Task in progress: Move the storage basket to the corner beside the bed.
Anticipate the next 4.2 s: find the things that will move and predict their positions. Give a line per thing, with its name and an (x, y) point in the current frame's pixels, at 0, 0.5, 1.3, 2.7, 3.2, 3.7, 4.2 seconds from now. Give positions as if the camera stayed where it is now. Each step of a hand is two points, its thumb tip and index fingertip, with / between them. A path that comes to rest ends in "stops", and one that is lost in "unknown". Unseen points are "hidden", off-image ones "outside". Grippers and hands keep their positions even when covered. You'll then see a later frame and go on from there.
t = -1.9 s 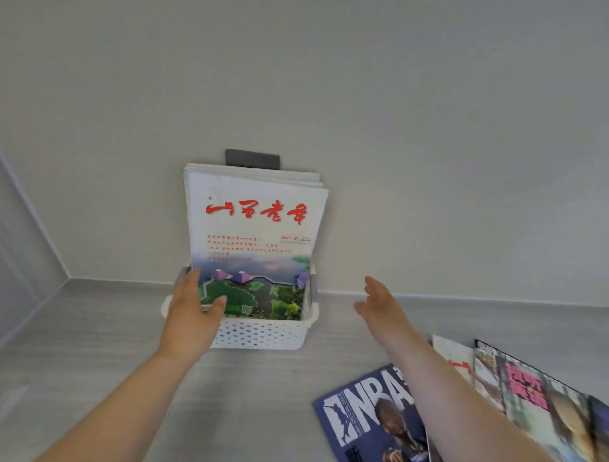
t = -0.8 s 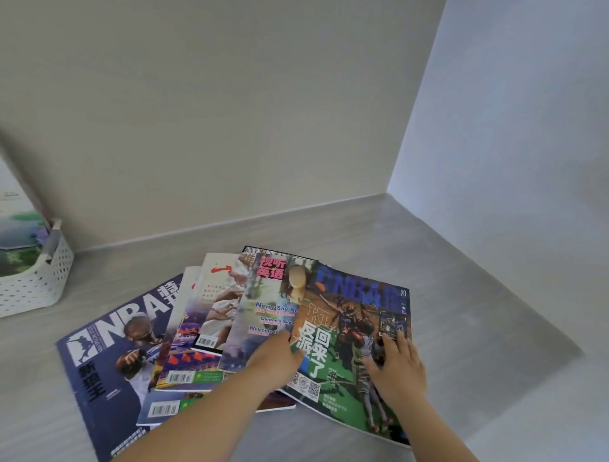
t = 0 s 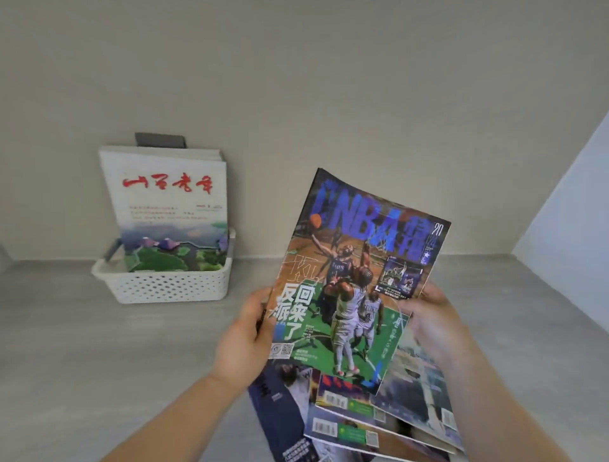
NBA magazine with green court cover: (357, 278) (137, 164) (167, 215) (217, 204) stops
magazine with pink title and woman in blue: (419, 381) (419, 381) (419, 381) (421, 363) (427, 355) (340, 277) (191, 211)
left hand: (270, 313)/(275, 287) (85, 206)/(78, 201) (127, 226)/(101, 201) (388, 391)/(379, 391) (378, 370)/(390, 367) (264, 328)/(276, 324) (112, 242)/(114, 233)
right hand: (391, 308)/(388, 280) (200, 190)/(190, 177) (194, 219)/(215, 197) (438, 402)/(455, 379) (463, 381)/(479, 368) (379, 299)/(374, 282) (222, 235)/(213, 231)

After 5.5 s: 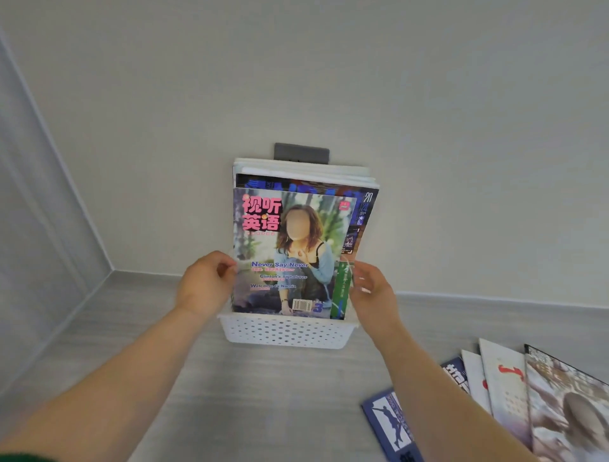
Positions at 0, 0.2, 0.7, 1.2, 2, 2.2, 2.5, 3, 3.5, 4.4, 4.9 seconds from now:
NBA magazine with green court cover: (354, 224) (354, 224) (354, 224) (354, 224) (354, 224) (354, 224) (354, 224) (354, 224) (296, 187) (357, 234) (357, 234)
magazine with pink title and woman in blue: (291, 252) (282, 248) (282, 248) (282, 248) (282, 248) (282, 248) (282, 248) (282, 248) (292, 192) stops
black-bordered magazine with reaching hands cover: (571, 410) (571, 410) (574, 448) (571, 449) (506, 344) (400, 301) (313, 226) (291, 261) (290, 259) (289, 256) (290, 253)
left hand: (231, 264)/(233, 264) (293, 312)/(305, 319) outside outside/(540, 432) (478, 397)/(485, 381) (360, 332)/(372, 325) (256, 235)/(263, 234) (248, 260)/(231, 245) (260, 239)/(250, 225) (251, 251)/(236, 233) (404, 424)/(422, 425)
right hand: (351, 287)/(346, 260) (421, 327)/(407, 307) outside outside outside (476, 333)/(486, 326) (359, 256)/(359, 243) (337, 265)/(336, 245) (328, 260)/(336, 225) (345, 269)/(367, 238) (525, 425)/(541, 397)

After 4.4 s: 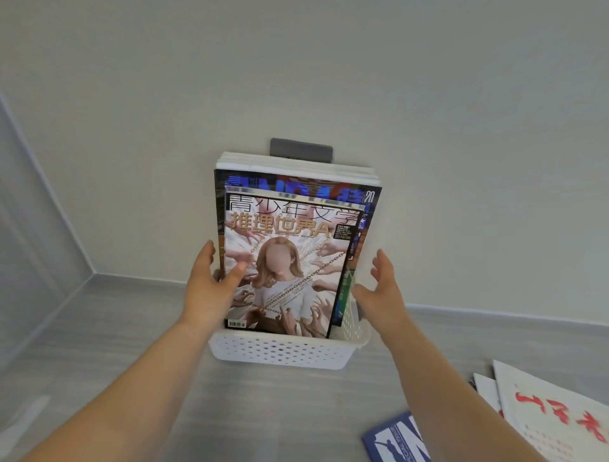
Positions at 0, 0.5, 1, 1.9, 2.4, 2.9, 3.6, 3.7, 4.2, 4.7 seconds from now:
white magazine with red flags on purple cover: (557, 414) (557, 414) (520, 458) (487, 340) (335, 181) (292, 237) (293, 245) (292, 244) (298, 251) (298, 251)
white magazine with autumn forest cover: (486, 391) (486, 391) (486, 391) (486, 391) (486, 391) (486, 391) (486, 391) (486, 391) (486, 391) outside
left hand: (243, 259)/(227, 239) outside outside outside/(513, 448) (219, 252)/(223, 237) (212, 278)/(216, 273) (250, 258)/(233, 228) (248, 258)/(232, 229) (291, 353)/(289, 315) outside
right hand: (348, 282)/(373, 247) outside/(568, 435) outside outside (416, 268)/(424, 261) (344, 273)/(336, 267) (324, 271)/(344, 235) (325, 271)/(342, 233) (434, 375)/(444, 331) outside

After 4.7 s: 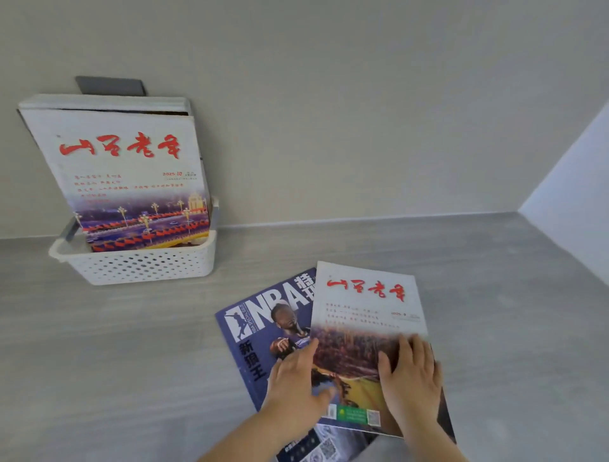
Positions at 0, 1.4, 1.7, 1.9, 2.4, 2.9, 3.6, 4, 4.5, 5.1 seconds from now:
white magazine with autumn forest cover: (373, 348) (129, 132) (115, 158) (131, 179) (135, 182) (126, 180) stops
dark blue NBA magazine with Wolves player: (278, 348) (278, 348) (278, 348) (278, 348) (278, 348) (278, 348) (319, 363) (321, 349) (268, 241) (146, 141)
left hand: (331, 380)/(315, 331) (33, 195)/(37, 181) (47, 207)/(52, 206) (69, 218)/(73, 217) (96, 212)/(67, 174) (113, 282)/(102, 249) (272, 395)/(269, 379) (286, 382)/(287, 366) (151, 303)/(159, 283) (26, 182)/(29, 168)
right hand: (382, 348)/(403, 329) (203, 202)/(181, 181) (182, 199)/(163, 183) (192, 214)/(181, 199) (178, 205)/(193, 174) (255, 273)/(270, 238) (345, 364)/(364, 332) (354, 360)/(376, 328) (300, 285)/(292, 281) (172, 164)/(164, 164)

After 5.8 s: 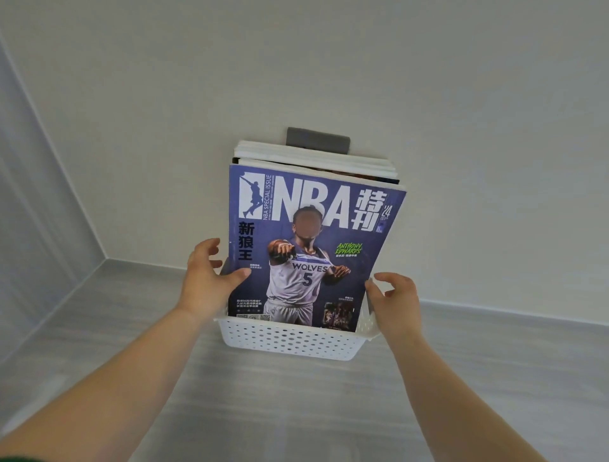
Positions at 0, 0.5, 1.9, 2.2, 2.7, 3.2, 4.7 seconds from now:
white perforated storage basket: (292, 338) (292, 337) outside outside outside outside outside
dark blue NBA magazine with Wolves player: (306, 248) (309, 250) outside hidden outside hidden outside
left hand: (247, 270)/(218, 240) (246, 292)/(245, 282) unknown
right hand: (366, 280)/(370, 275) (342, 288)/(351, 293) outside outside outside outside outside

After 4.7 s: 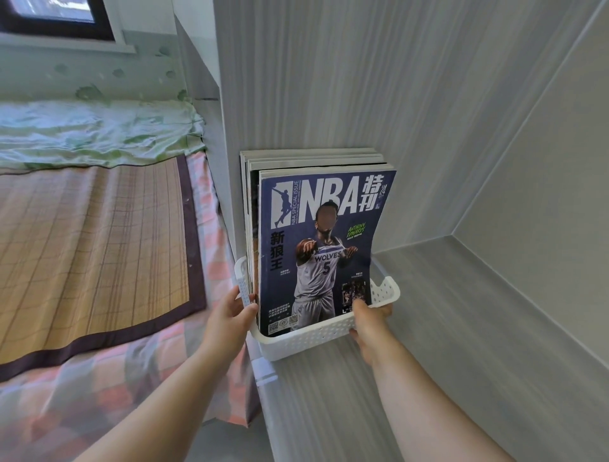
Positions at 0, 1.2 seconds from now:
left hand: (255, 304)/(260, 281) (242, 287)/(239, 282)
right hand: (352, 303)/(377, 293) (386, 310)/(398, 302)

